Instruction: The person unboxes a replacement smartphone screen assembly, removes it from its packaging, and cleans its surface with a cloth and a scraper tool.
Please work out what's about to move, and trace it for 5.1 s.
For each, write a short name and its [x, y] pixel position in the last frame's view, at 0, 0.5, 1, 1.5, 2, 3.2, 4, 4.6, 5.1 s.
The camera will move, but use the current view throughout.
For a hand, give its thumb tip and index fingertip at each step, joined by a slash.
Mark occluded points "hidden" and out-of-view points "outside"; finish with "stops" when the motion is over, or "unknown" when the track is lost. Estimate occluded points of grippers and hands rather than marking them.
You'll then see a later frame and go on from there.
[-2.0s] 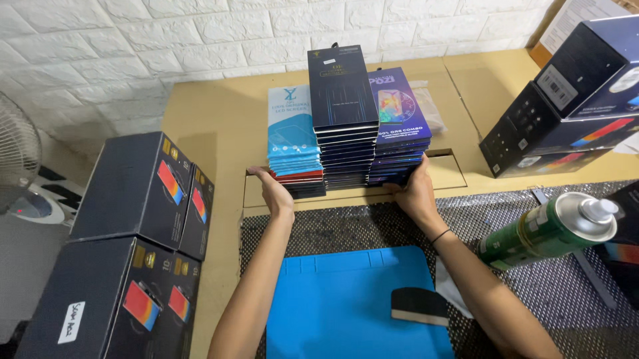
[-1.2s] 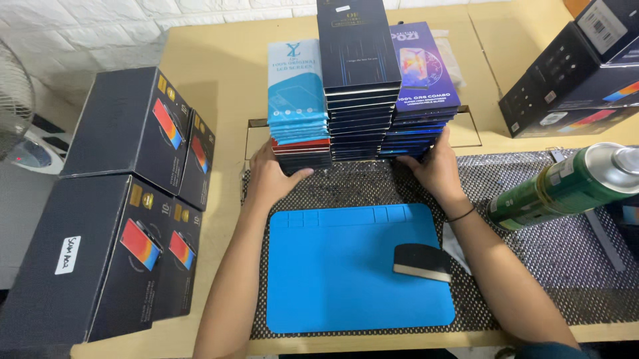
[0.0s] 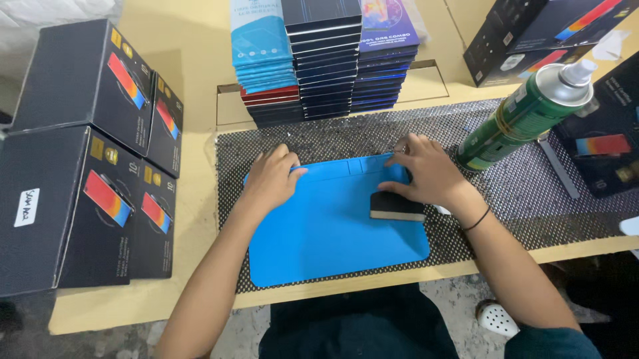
black scraper with pale edge: [396, 206] [396, 168] [401, 160] [408, 149] stops
navy OE box sleeve: [321, 8] [321, 8] [321, 8] [321, 8] [328, 2] [302, 159] [305, 162] [336, 215] [326, 186]
left hand: [304, 172]/[295, 170] [298, 165]/[295, 159] [314, 170]/[306, 170] [330, 184]/[313, 194] [318, 174]/[312, 182] [281, 162]/[257, 131] [288, 161]/[283, 139] [335, 204]/[344, 183] [345, 228]/[320, 159]
right hand: [381, 190]/[388, 168] [388, 178]/[386, 163] [376, 128]/[392, 137] [338, 36]/[347, 2] [375, 36]/[372, 26] [345, 203]/[331, 182] [351, 214]/[329, 194] [375, 153]/[357, 139] [362, 155]/[356, 145]

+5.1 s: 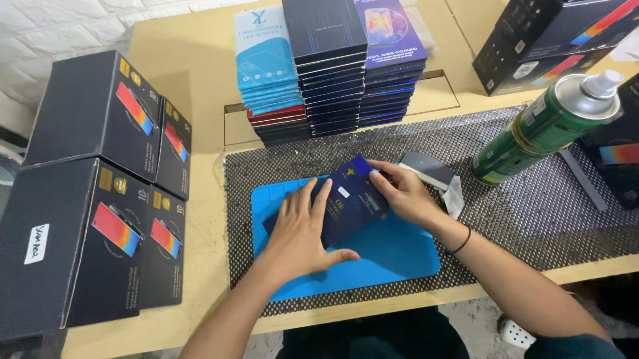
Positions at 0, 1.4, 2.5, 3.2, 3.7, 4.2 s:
navy OE box sleeve: [334, 207] [272, 197] [272, 197] [272, 197] [272, 197] [279, 190]
navy FLYCDI flap box: [361, 166] [366, 257] [363, 259] [359, 242] [359, 241] [355, 238]
left hand: [356, 252]/[328, 181] [346, 246]/[346, 204] [346, 252]/[346, 226] [339, 227]/[335, 199] [340, 230]/[334, 204] [299, 215]/[287, 178]
right hand: [371, 174]/[364, 163] [355, 205]/[349, 204] [389, 239]/[369, 207] [364, 189]/[371, 186] [365, 204]/[364, 198] [359, 227]/[360, 211]

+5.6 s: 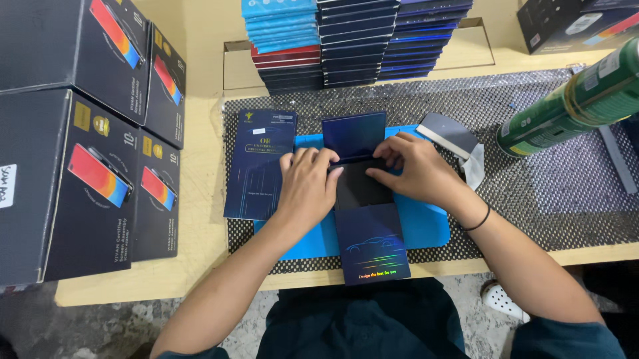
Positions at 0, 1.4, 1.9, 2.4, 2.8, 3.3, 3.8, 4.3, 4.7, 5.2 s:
navy FLYCDI flap box: [365, 199] [357, 185] [355, 189] [355, 187] [360, 188] stops
left hand: [339, 171]/[336, 163] [341, 169]/[339, 152] [341, 146]/[337, 115] [349, 154]/[332, 121] [345, 157]/[334, 128] [351, 155]/[337, 134] [352, 146]/[343, 134] [356, 167]/[344, 135] [356, 174]/[351, 129] [340, 168]/[351, 118]
right hand: [374, 175]/[377, 156] [371, 181]/[371, 166] [394, 281]/[374, 272] [382, 253]/[363, 243] [361, 158]/[362, 127] [362, 160]/[361, 132] [361, 162]/[362, 131] [367, 164]/[367, 132] [372, 158]/[372, 123] [383, 144]/[375, 122]

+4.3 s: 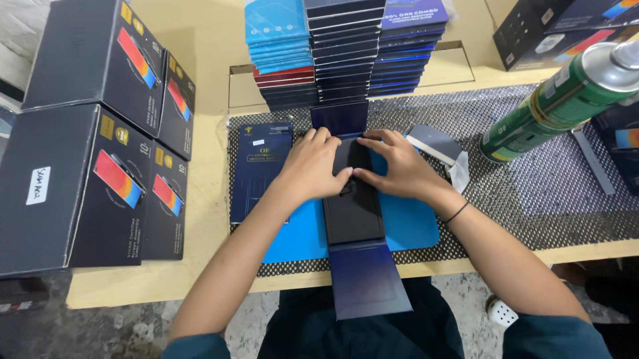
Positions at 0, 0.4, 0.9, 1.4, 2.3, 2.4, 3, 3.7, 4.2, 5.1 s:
navy OE box sleeve: [259, 170] [259, 170] [259, 170] [259, 170] [259, 170] [259, 170] [259, 170] [259, 170] [259, 170] [271, 164]
black foam insert: [353, 191] [353, 189] [345, 187] [326, 183] [261, 186] [261, 186] [261, 186] [261, 186] [261, 186] [267, 185]
smartphone screen assembly: hidden hidden [351, 187] [351, 187] [351, 187] [351, 187] [351, 187] [340, 188] [339, 183] [382, 154]
left hand: [348, 175]/[337, 146] [348, 181]/[342, 140] [332, 174]/[341, 129] [311, 155]/[323, 128] [335, 171]/[330, 157] [341, 172]/[333, 151] [342, 167]/[326, 151] [344, 145]/[326, 149] [332, 141]/[328, 131] [278, 162]/[261, 138]
right hand: [358, 171]/[358, 142] [361, 164]/[361, 134] [370, 152]/[363, 133] [360, 169]/[354, 172] [361, 168]/[354, 134] [359, 171]/[353, 134] [357, 172]/[354, 137] [357, 172]/[353, 137] [368, 158]/[367, 159] [397, 124]/[396, 138]

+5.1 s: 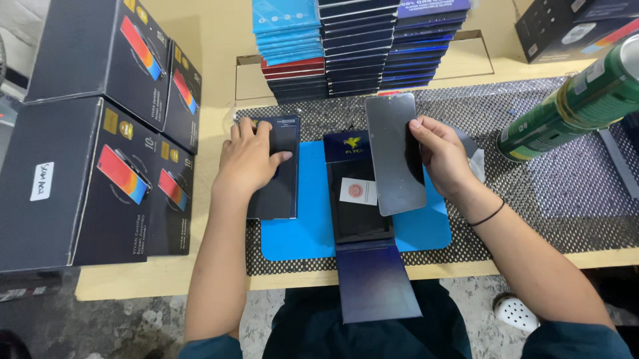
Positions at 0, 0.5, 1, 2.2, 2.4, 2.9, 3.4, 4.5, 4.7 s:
navy OE box sleeve: [278, 160] [267, 144] [267, 144] hidden hidden hidden hidden hidden hidden
navy FLYCDI flap box: [360, 199] [363, 198] [363, 197] [263, 187] [256, 193] [261, 191] [265, 183] [226, 185] [226, 185]
black foam insert: [274, 182] [266, 170] [266, 170] hidden hidden hidden hidden hidden hidden
smartphone screen assembly: [395, 154] [414, 148] [415, 149] [409, 150] [403, 157] [397, 164] [408, 157] [398, 158] [387, 161]
left hand: [286, 157]/[268, 132] [326, 168]/[340, 125] [337, 164]/[341, 125] [242, 148]/[240, 112] [215, 190]/[217, 162] [257, 266]/[213, 220] [304, 219]/[211, 214] [293, 309]/[285, 288] [349, 269]/[346, 241]
right hand: [410, 120]/[409, 135] [425, 118]/[419, 125] [427, 119]/[422, 121] [426, 119]/[423, 118] [422, 124]/[422, 129] [416, 131]/[414, 140] [424, 121]/[418, 119] [411, 126]/[408, 132] [400, 131]/[406, 146]

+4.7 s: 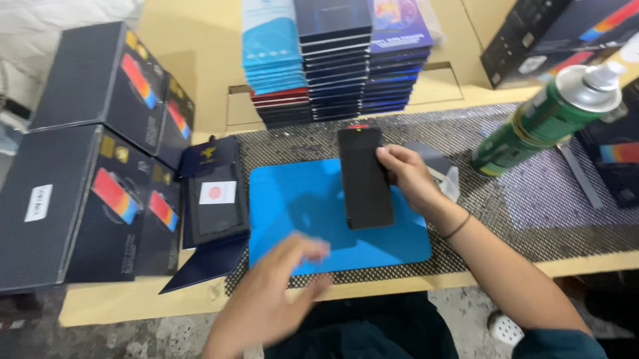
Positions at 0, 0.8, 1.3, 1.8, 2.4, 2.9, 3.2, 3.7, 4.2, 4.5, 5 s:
smartphone screen assembly: [365, 177] [348, 201] [361, 162] [356, 153] [352, 159] [351, 171] [352, 172] [350, 172] [360, 188] [364, 196] [365, 199]
left hand: [329, 277]/[328, 252] [332, 173]/[332, 154] [364, 203]/[336, 154] [336, 186]/[354, 167] [348, 182]/[348, 175] [358, 186]/[353, 177] [360, 188]/[355, 179] [359, 190]/[355, 186] [362, 205]/[353, 207] [365, 212]/[355, 212] [361, 215]/[354, 210]
right hand: [378, 150]/[384, 164] [354, 188]/[352, 179] [364, 171]/[364, 156] [379, 158]/[379, 144] [367, 171]/[362, 170] [379, 166]/[383, 134] [374, 166]/[377, 144] [366, 174]/[370, 168] [378, 197]/[389, 195] [378, 206]/[392, 205] [379, 203]/[390, 203]

